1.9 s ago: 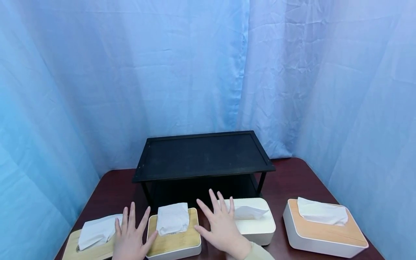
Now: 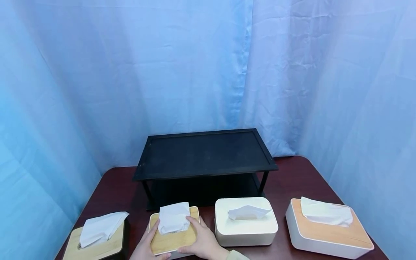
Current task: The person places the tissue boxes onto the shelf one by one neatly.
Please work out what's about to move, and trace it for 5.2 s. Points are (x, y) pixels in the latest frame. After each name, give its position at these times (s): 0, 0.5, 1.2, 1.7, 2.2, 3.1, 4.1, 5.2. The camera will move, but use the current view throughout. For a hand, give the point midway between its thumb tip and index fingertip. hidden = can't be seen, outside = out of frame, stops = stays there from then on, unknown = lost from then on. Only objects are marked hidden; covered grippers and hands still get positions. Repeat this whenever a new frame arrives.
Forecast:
small white tissue box with bamboo lid: (174, 232) (175, 228) (175, 205) (178, 204) (179, 205) (179, 195) (179, 195) (177, 189)
left hand: (169, 234) (171, 229) (171, 206) (174, 203) (176, 204) (173, 197) (181, 218) (178, 204)
right hand: (186, 230) (186, 227) (186, 206) (191, 203) (194, 205) (196, 197) (188, 219) (190, 198)

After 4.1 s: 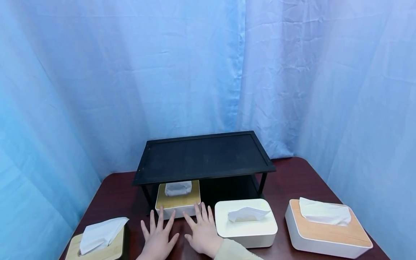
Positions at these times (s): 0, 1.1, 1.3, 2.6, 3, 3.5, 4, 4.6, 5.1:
left hand: (181, 222) (178, 207) unknown
right hand: (187, 222) (189, 201) unknown

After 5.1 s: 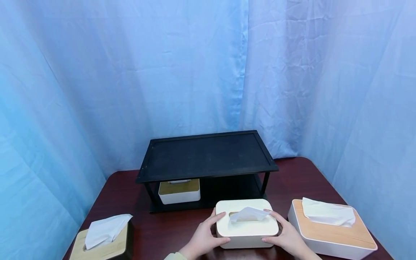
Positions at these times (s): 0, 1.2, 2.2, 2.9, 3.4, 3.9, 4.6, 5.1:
all-white tissue box: (246, 223) (235, 204) (234, 195) (234, 194) (234, 193) (233, 190) stops
left hand: (231, 223) (224, 206) (221, 193) (218, 196) (227, 212) (226, 204) unknown
right hand: (265, 222) (252, 203) (254, 190) (258, 195) (250, 209) (247, 202) stops

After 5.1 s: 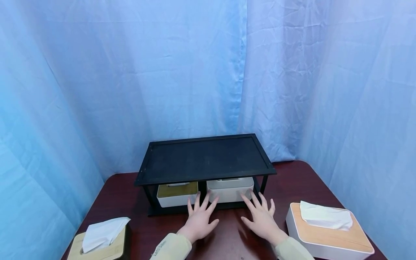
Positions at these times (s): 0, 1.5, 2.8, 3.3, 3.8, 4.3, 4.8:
dark tissue box with wooden lid: (99, 245) (99, 245) hidden hidden hidden (157, 238) (162, 237)
right hand: (244, 203) (243, 215) (186, 221) (180, 233) (176, 237) (176, 238) (180, 234)

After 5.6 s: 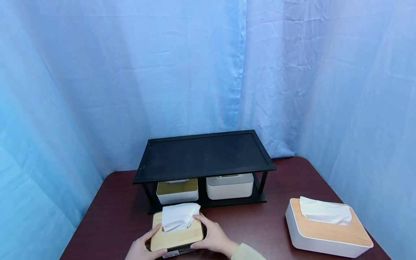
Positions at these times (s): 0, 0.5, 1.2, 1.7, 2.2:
dark tissue box with wooden lid: (177, 232) (185, 230) (184, 225) (177, 213) (176, 199)
left hand: (168, 233) (177, 232) (175, 229) (167, 220) (165, 208)
right hand: (195, 228) (202, 227) (202, 222) (197, 213) (198, 201)

